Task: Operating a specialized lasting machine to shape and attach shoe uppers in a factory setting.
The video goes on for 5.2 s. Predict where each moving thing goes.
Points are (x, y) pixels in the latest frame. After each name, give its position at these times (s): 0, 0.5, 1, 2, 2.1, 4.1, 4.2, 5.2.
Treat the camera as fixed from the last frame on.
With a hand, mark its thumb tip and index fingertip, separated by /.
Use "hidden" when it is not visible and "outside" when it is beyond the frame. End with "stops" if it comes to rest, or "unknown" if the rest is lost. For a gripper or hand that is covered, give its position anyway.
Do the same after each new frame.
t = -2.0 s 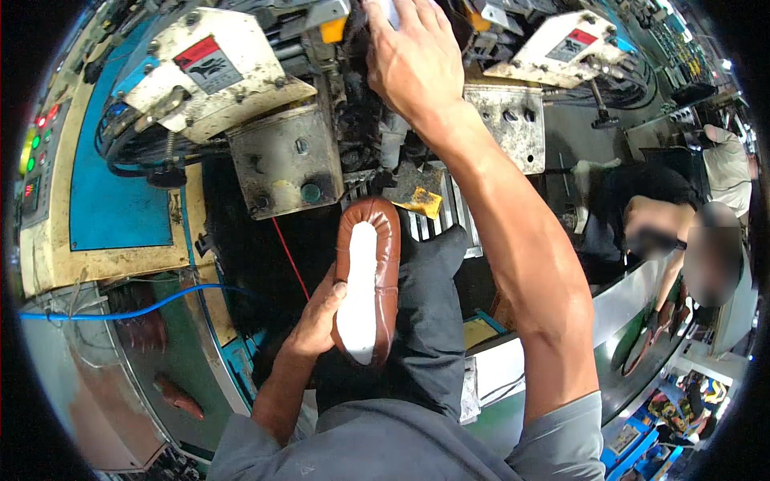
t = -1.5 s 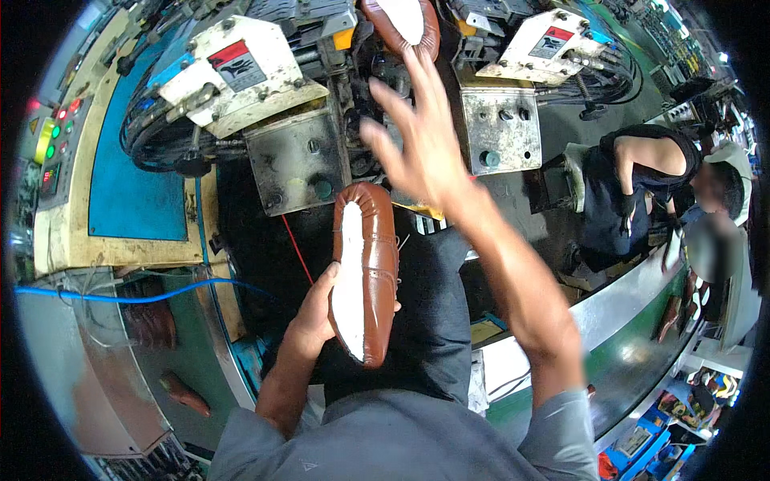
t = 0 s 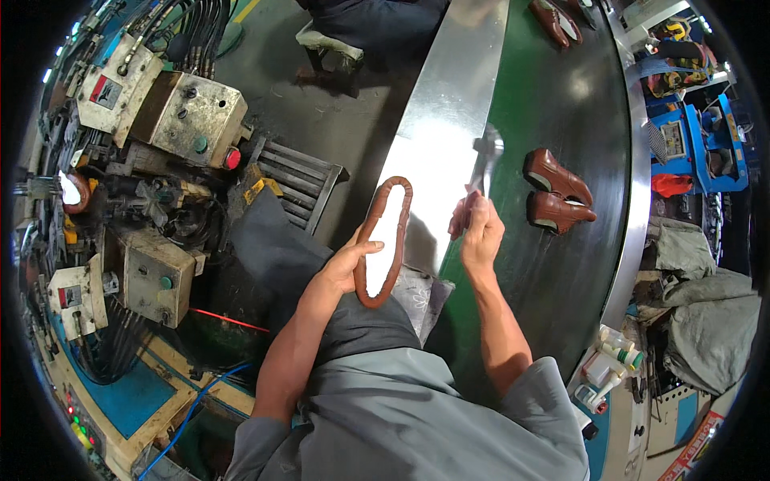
brown leather shoe with white insole: (383, 242) (382, 244) (372, 245) (342, 261) (335, 267) hidden hidden hidden
brown leather shoe with white insole: (558, 213) (558, 213) (558, 213) (558, 213) (558, 213) (569, 241) (558, 240) (362, 276)
metal lasting pliers: (485, 171) (410, 204) (415, 199) (432, 212) stops
left hand: (382, 247)/(382, 222) (382, 247)/(380, 220) (366, 243)/(387, 245) (307, 282)/(361, 270) (298, 290)/(357, 278) (202, 305)/(210, 304) (227, 361)/(232, 359) (329, 185)/(360, 173)
right hand: (475, 202)/(454, 221) (423, 212)/(421, 222) (432, 219)/(438, 205) (404, 216)/(414, 192) (389, 207)/(398, 180) (561, 235)/(573, 217) (576, 248)/(590, 229) (379, 297)/(399, 251)

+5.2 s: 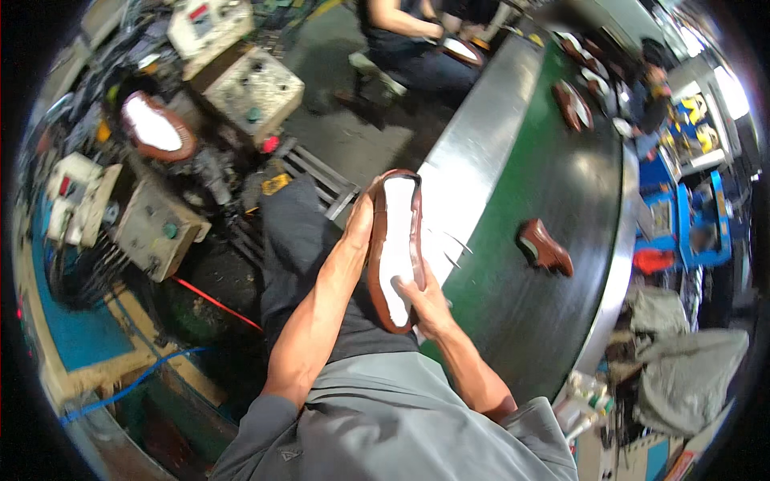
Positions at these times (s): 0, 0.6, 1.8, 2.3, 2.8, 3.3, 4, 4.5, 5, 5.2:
brown leather shoe with white insole: (156, 126) (156, 126) (156, 126) (156, 126) (156, 126) (156, 126) (171, 302) (215, 330) (222, 290) (214, 267)
brown leather shoe with white insole: (396, 250) (288, 285) (268, 279) (252, 239) (280, 233) (265, 172) (134, 121) (141, 119) (135, 111) (131, 104)
left hand: (376, 176)/(400, 176) (278, 235)/(271, 222) (305, 299)/(269, 258) (261, 237)/(235, 192) (261, 205)/(262, 199) (156, 146)/(159, 146) (145, 324)/(168, 280) (185, 339)/(206, 309) (191, 292)/(216, 272) (184, 269)/(203, 251)
right hand: (396, 283)/(415, 252) (323, 301)/(328, 256) (319, 282)/(318, 229) (309, 270)/(312, 209) (336, 283)/(296, 265) (326, 233)/(293, 201) (175, 160)/(143, 143) (176, 154)/(147, 135) (160, 145)/(139, 126) (138, 119)/(125, 106)

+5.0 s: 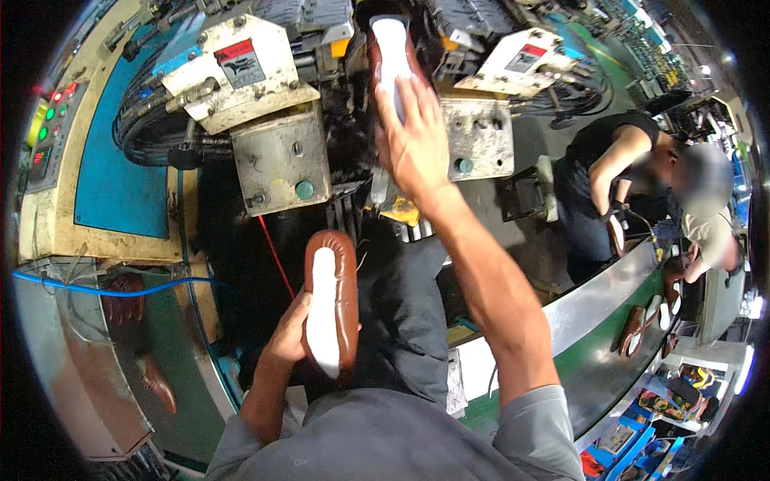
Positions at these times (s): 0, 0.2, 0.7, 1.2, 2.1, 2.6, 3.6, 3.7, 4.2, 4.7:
brown leather shoe with white insole: (330, 307) (341, 285) (354, 262) (345, 294) hidden hidden hidden hidden hidden hidden
brown leather shoe with white insole: (395, 70) (388, 49) (389, 45) stops
brown leather shoe with white insole: (529, 428) (529, 428) (529, 428) (529, 428) (529, 428) (529, 428) (492, 433) (499, 424) (464, 408) (450, 411)
left hand: (304, 295)/(336, 286) (316, 273)/(337, 258) (336, 250)/(349, 235) (324, 301)/(336, 268) (178, 390)/(165, 370) (174, 340)/(166, 339) (470, 354)/(481, 347) (495, 358)/(499, 345) (457, 311)/(457, 282) (406, 406)/(430, 345)
right hand: (384, 129)/(382, 88) (378, 71)/(376, 40) (380, 71)/(384, 40) (352, 235)/(353, 216) (415, 291)/(414, 284) (492, 353)/(494, 344) (470, 434)/(483, 431) (471, 431)/(493, 420) (424, 370)/(446, 338) (415, 348)/(462, 308)

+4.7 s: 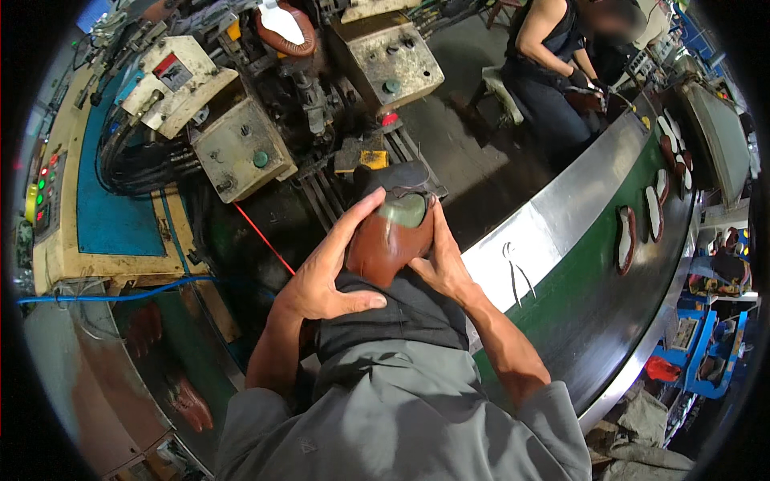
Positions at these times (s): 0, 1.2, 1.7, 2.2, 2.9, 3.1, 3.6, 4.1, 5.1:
brown leather shoe with white insole: (285, 28) (285, 28) (310, 54) (241, 208) (283, 296) (284, 296) (296, 269) (292, 247) (306, 239)
brown leather shoe with white insole: (392, 238) (390, 216) (374, 60) (276, 22) (277, 36) (274, 42) (322, 63) (314, 70) (277, 13)
left hand: (387, 297)/(375, 204) (378, 190)/(377, 180) (299, 39)/(301, 42) (204, 234)/(259, 203) (259, 293)/(287, 277) (260, 293)/(287, 279) (272, 264)/(299, 263) (269, 244)/(294, 241) (283, 240)/(315, 235)
right hand: (404, 258)/(434, 197) (423, 276)/(393, 239) (412, 162)/(390, 113) (314, 94)/(289, 59) (312, 85)/(292, 48) (303, 95)/(301, 48) (333, 131)/(336, 118) (331, 138)/(333, 126) (286, 52)/(275, 27)

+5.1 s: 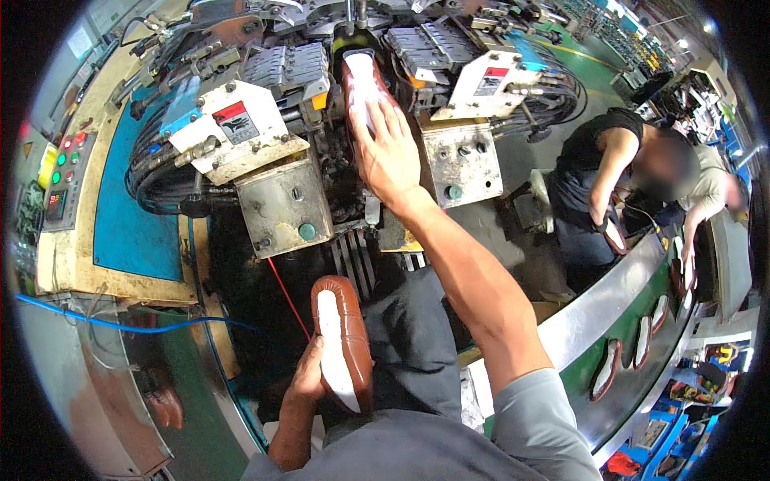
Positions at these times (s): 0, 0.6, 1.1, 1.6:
brown leather shoe with white insole: (342, 344) (350, 305) (348, 331) (235, 372)
brown leather shoe with white insole: (366, 99) (359, 79) (357, 85) (357, 85)
left hand: (317, 335)/(345, 330) (323, 291)/(355, 290) (333, 321)/(349, 301) (234, 373)/(216, 365)
right hand: (361, 142)/(357, 107) (344, 91)/(343, 61) (347, 259)/(348, 253) (360, 308)/(358, 302)

